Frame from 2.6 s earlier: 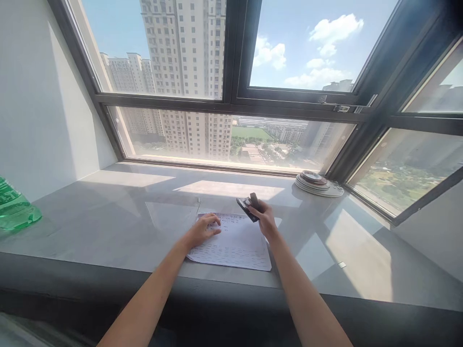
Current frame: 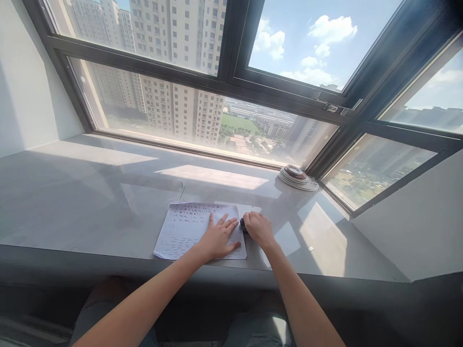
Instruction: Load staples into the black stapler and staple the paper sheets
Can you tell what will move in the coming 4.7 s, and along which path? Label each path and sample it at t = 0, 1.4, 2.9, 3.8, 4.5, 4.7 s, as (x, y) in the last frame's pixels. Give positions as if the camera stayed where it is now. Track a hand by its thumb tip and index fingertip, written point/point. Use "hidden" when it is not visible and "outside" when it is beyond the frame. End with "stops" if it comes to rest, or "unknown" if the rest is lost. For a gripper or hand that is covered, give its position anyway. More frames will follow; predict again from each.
black stapler: (245, 225) (255, 225) (218, 224) (209, 215) (220, 229) (220, 229)
handwritten paper sheets: (199, 231) (197, 232) (211, 240) stops
left hand: (242, 244)/(242, 221) (240, 244)/(241, 221) (194, 203)/(205, 208) (195, 205)/(197, 204) (218, 218)/(214, 208) (225, 223)/(223, 216)
right hand: (248, 215)/(247, 224) (244, 217)/(245, 226) (233, 221)/(225, 216) (221, 222)/(209, 215) (216, 231)/(219, 211) (218, 230)/(213, 227)

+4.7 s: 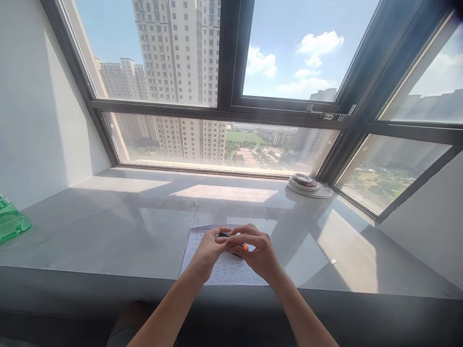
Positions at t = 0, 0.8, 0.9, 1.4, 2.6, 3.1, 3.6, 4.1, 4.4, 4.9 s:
strip of staples: (195, 204) (195, 204) (196, 205) (195, 208) (209, 234) (211, 233) (212, 235) (211, 236) hidden hidden
left hand: (237, 238)/(235, 231) (193, 211)/(199, 203) (193, 210)/(201, 203) (192, 210)/(198, 210) (210, 231)/(209, 231) (213, 232)/(213, 232) (214, 234)/(214, 235) (213, 235)/(215, 233) (211, 239)/(214, 234) (224, 247)/(228, 232)
right hand: (231, 244)/(226, 242) (267, 209)/(261, 207) (265, 209)/(258, 206) (267, 207)/(262, 206) (236, 246)/(235, 240) stops

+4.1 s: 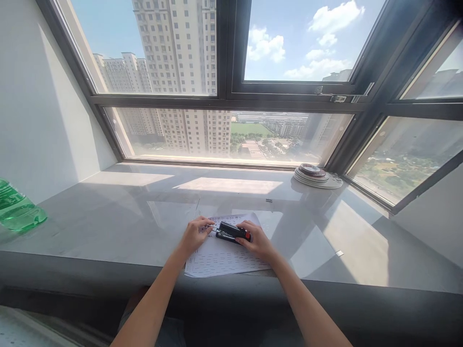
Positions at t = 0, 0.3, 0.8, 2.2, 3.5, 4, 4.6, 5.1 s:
black stapler: (233, 232) (234, 233) (234, 235) (278, 239) (276, 239) (275, 241) (224, 232) (259, 224)
handwritten paper sheets: (226, 247) (226, 247) (226, 247) (220, 246) (220, 246) (221, 245) (217, 251) (217, 251)
left hand: (213, 226)/(216, 225) (212, 231)/(214, 226) (224, 239)/(228, 223) (261, 248)/(265, 232) (262, 250)/(267, 236) (263, 254)/(262, 232) (187, 216)/(193, 214) (176, 217)/(180, 218)
right hand: (237, 238)/(234, 231) (239, 237)/(236, 229) (239, 238)/(235, 231) (282, 242)/(278, 233) (263, 231)/(265, 238) (278, 244)/(273, 236) (230, 237)/(230, 231) (279, 209)/(274, 209)

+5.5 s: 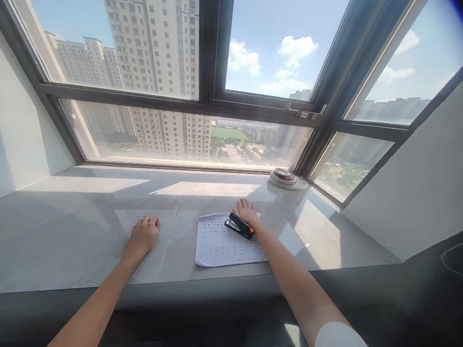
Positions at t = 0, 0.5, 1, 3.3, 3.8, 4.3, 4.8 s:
black stapler: (239, 226) (239, 226) (239, 226) (239, 226) (239, 226) (239, 226) (227, 223)
handwritten paper sheets: (230, 240) (173, 241) (213, 239) stops
left hand: (154, 226)/(157, 228) (138, 228)/(143, 226) (139, 229)/(144, 227) outside outside unknown
right hand: (232, 210)/(238, 202) (186, 206)/(188, 197) (226, 213)/(228, 202) unknown

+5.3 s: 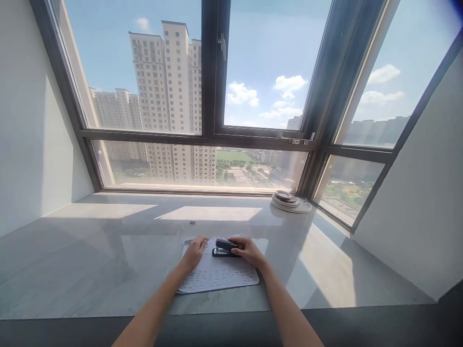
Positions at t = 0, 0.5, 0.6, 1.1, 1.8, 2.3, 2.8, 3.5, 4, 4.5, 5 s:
strip of staples: hidden hidden hidden hidden (202, 242) (204, 242) (215, 252) (240, 228) (252, 225) stops
left hand: (207, 238)/(211, 240) (198, 232)/(204, 237) (197, 232)/(204, 236) (191, 230)/(202, 231) (202, 241)/(206, 238) (202, 238)/(203, 236) (215, 255)/(210, 254) (197, 236)/(199, 241) (190, 221)/(192, 220) (192, 229)/(196, 227) (191, 221)/(193, 223)
right hand: (232, 249)/(228, 241) (239, 247)/(232, 241) (239, 246)/(231, 240) (232, 246)/(229, 237) (232, 245)/(224, 239) (229, 253)/(228, 247) (221, 263)/(218, 254) (243, 230)/(242, 232) (255, 227)/(254, 228) (230, 253)/(228, 242) (225, 253)/(221, 243)

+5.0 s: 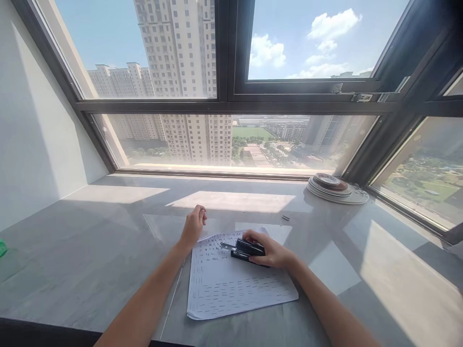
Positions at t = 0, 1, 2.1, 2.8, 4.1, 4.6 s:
strip of staples: (205, 211) (226, 242) (227, 243) hidden hidden hidden
left hand: (205, 211)/(209, 214) (232, 250)/(234, 244) (234, 253)/(235, 247) (230, 238)/(231, 238) (238, 246)/(236, 240) (228, 234)/(229, 231)

